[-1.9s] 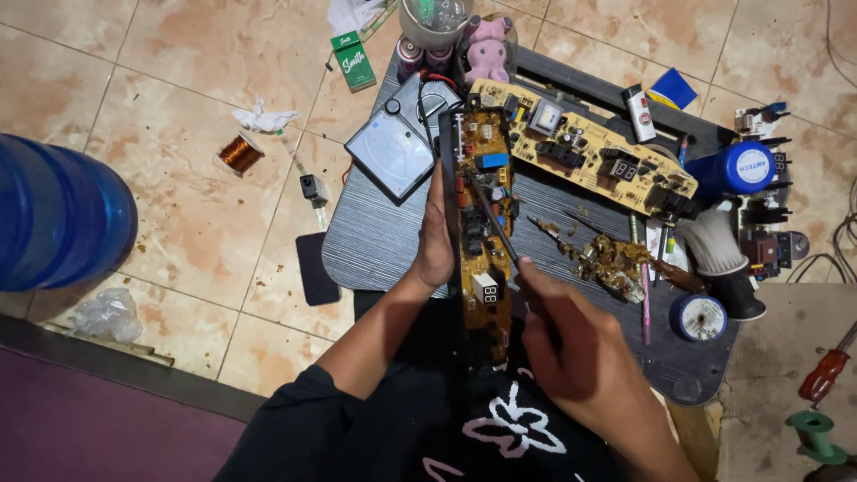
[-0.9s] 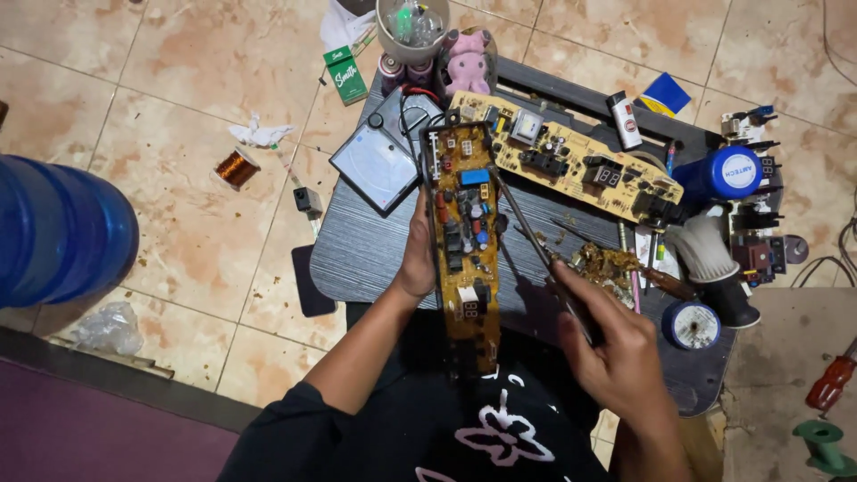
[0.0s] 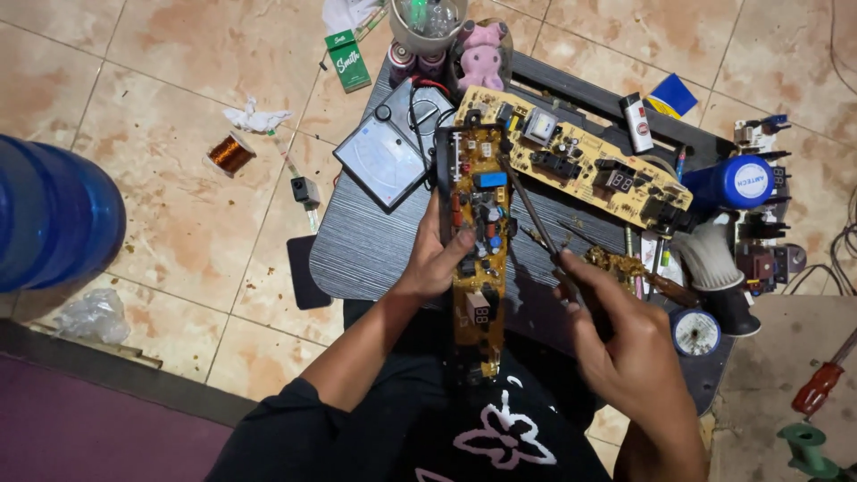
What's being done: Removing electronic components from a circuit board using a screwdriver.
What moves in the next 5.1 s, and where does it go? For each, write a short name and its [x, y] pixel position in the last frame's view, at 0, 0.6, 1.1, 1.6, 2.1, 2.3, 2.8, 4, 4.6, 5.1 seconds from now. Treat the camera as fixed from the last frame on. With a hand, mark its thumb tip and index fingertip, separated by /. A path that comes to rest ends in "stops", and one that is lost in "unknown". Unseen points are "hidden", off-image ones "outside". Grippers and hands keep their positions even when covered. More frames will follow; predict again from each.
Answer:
amber circuit board in black casing: [478, 253] [480, 254] [477, 251] [477, 253] [480, 254] [479, 254] [476, 248] [478, 251] [474, 253] [480, 216]
large brown-handled screwdriver: [556, 257] [549, 247] [566, 254] [583, 258] [579, 255] [573, 246] [558, 247] [541, 250] [592, 287] [690, 354]
left hand: [474, 231]/[473, 189] [468, 227]/[461, 177] [445, 212]/[449, 169] [449, 217]/[459, 166] [466, 218]/[473, 209] [466, 217]/[472, 209] [457, 212]/[456, 170] [457, 212]/[454, 170] [435, 221]/[478, 206] [447, 229]/[498, 202]
right hand: [574, 308]/[567, 254] [560, 297]/[560, 250] [581, 302]/[583, 258] [607, 301]/[596, 254] [600, 301]/[587, 250] [590, 296]/[581, 244] [576, 291]/[572, 255] [547, 298]/[545, 267] [584, 388]/[600, 296] [681, 352]/[700, 356]

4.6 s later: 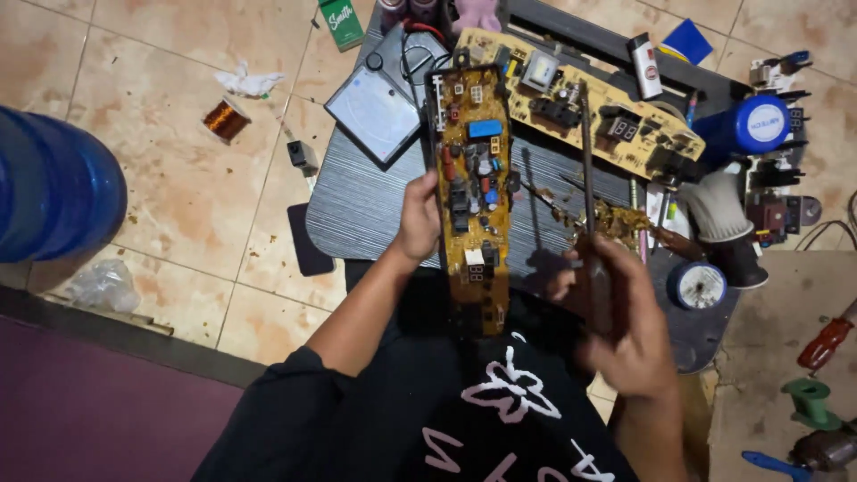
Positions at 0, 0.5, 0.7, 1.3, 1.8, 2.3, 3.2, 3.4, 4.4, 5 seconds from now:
amber circuit board in black casing: [473, 208] [475, 160] [467, 125] [465, 152] [469, 159] [467, 157] [484, 163] stops
large brown-handled screwdriver: [591, 230] [690, 296] [715, 281] [617, 223] [638, 194] [632, 176] [661, 173] [653, 165] [660, 147] [649, 153]
left hand: [431, 175]/[476, 158] [440, 174]/[494, 147] [409, 122]/[466, 101] [420, 164]/[460, 134] [417, 173]/[461, 133] [409, 172]/[448, 131] [426, 175]/[465, 125] [425, 171]/[467, 123] [434, 170]/[468, 127] [433, 175]/[476, 132]
right hand: [581, 332]/[600, 240] [682, 294]/[701, 296] [713, 298]/[732, 247] [584, 216]/[596, 212] [599, 183]/[619, 174] [583, 173]/[599, 166] [632, 161]/[610, 160] [619, 160]/[610, 160] [610, 159]/[629, 144] [606, 151]/[622, 143]

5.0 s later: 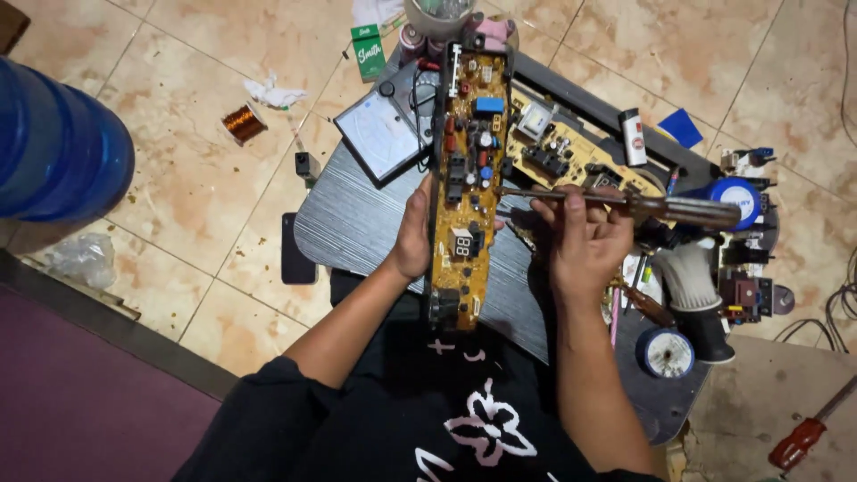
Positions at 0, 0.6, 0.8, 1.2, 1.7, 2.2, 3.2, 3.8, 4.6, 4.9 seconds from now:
amber circuit board in black casing: [469, 189] [474, 188] [474, 185] [476, 191] stops
large brown-handled screwdriver: [620, 202] [617, 205] [622, 204] [626, 207] [624, 214] [618, 211] [636, 214] [627, 210] [614, 206] [628, 210]
left hand: [418, 188]/[465, 158] [426, 192]/[474, 164] [427, 192]/[474, 163] [427, 195]/[476, 163] [433, 203]/[480, 168] [431, 197]/[483, 166] [456, 201]/[495, 170] [443, 199]/[488, 168] [448, 192]/[482, 162] [444, 193]/[479, 162]
right hand: [581, 194]/[597, 190] [574, 198]/[595, 192] [576, 198]/[596, 191] [579, 196]/[601, 194] [569, 199]/[591, 197] [560, 201]/[582, 199] [583, 202]/[605, 201] [571, 196]/[593, 200] [574, 200]/[591, 198] [588, 203]/[605, 200]

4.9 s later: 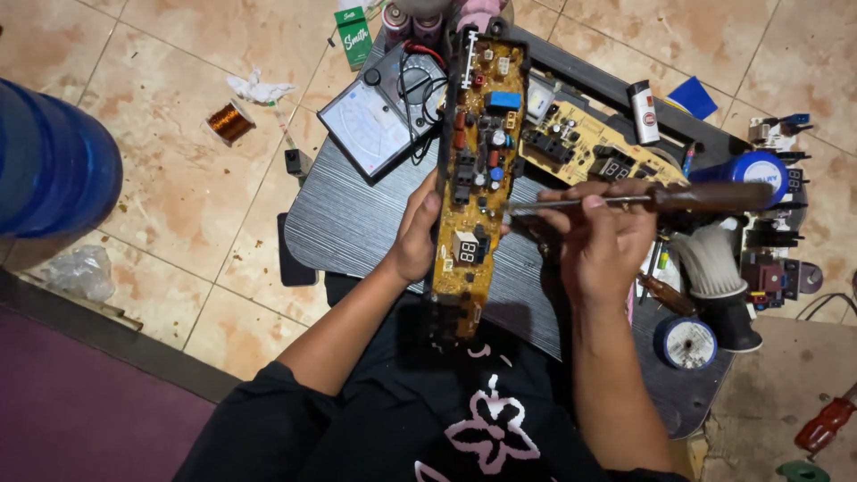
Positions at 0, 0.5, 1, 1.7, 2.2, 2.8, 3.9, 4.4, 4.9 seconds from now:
left hand: [436, 192]/[473, 155] [430, 200]/[480, 164] [439, 204]/[488, 169] [439, 197]/[480, 158] [443, 207]/[487, 165] [445, 207]/[492, 171] [438, 193]/[477, 158] stops
right hand: [594, 193]/[614, 190] [572, 193]/[599, 197] [574, 192]/[597, 189] [595, 193]/[606, 188] [574, 196]/[603, 201] [574, 194]/[597, 195] [582, 200]/[600, 195] [603, 197]/[620, 195] [590, 199]/[610, 194]

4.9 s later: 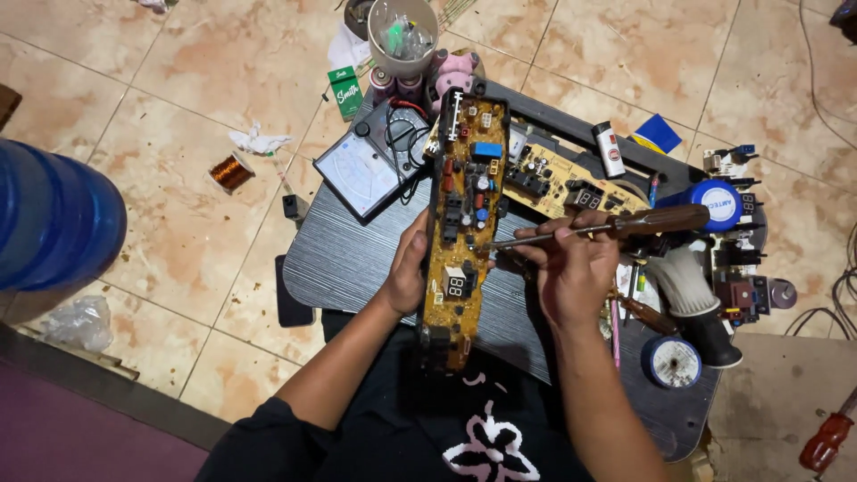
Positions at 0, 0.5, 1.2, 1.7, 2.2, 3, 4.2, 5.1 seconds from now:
large brown-handled screwdriver: [601, 229] [598, 229] [614, 234] [611, 235] [610, 234] [605, 240] [585, 222] [619, 228]
left hand: [424, 240]/[463, 199] [426, 246]/[464, 200] [417, 244]/[456, 203] [418, 245]/[461, 201] [416, 242]/[463, 201] [417, 249]/[465, 201] [435, 238]/[467, 209] [447, 242]/[472, 220]
right hand: [563, 230]/[581, 224] [560, 228]/[581, 224] [561, 233]/[582, 230] [558, 227]/[581, 226] [553, 228]/[577, 228] [543, 230]/[570, 232] [550, 225]/[564, 215] [574, 227]/[595, 222]

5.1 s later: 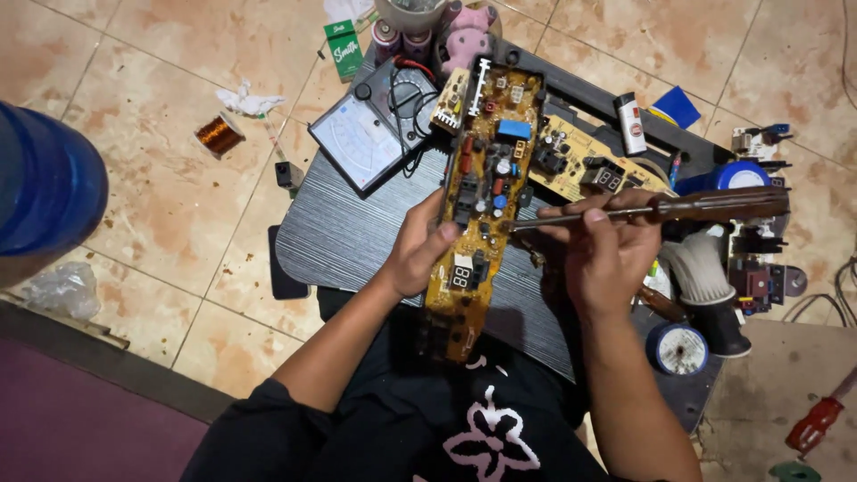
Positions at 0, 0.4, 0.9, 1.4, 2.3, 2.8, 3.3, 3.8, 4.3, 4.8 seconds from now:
large brown-handled screwdriver: [645, 212] [640, 237] [628, 215] [616, 206] [612, 202] [645, 212] [628, 213] [615, 205] [621, 206] [626, 211]
left hand: [457, 222]/[484, 198] [459, 230]/[478, 203] [461, 228]/[480, 208] [459, 223]/[477, 214] [462, 220]/[465, 222] [457, 220]/[475, 211] [463, 221]/[479, 212] [469, 218]/[472, 222] stops
right hand: [596, 209]/[618, 204] [567, 220]/[597, 223] [570, 209]/[592, 211] [572, 207]/[591, 202] [574, 207]/[587, 195] [594, 208]/[616, 205] [573, 210]/[594, 206] [574, 205]/[591, 199] [595, 208]/[604, 197] [581, 207]/[599, 202]

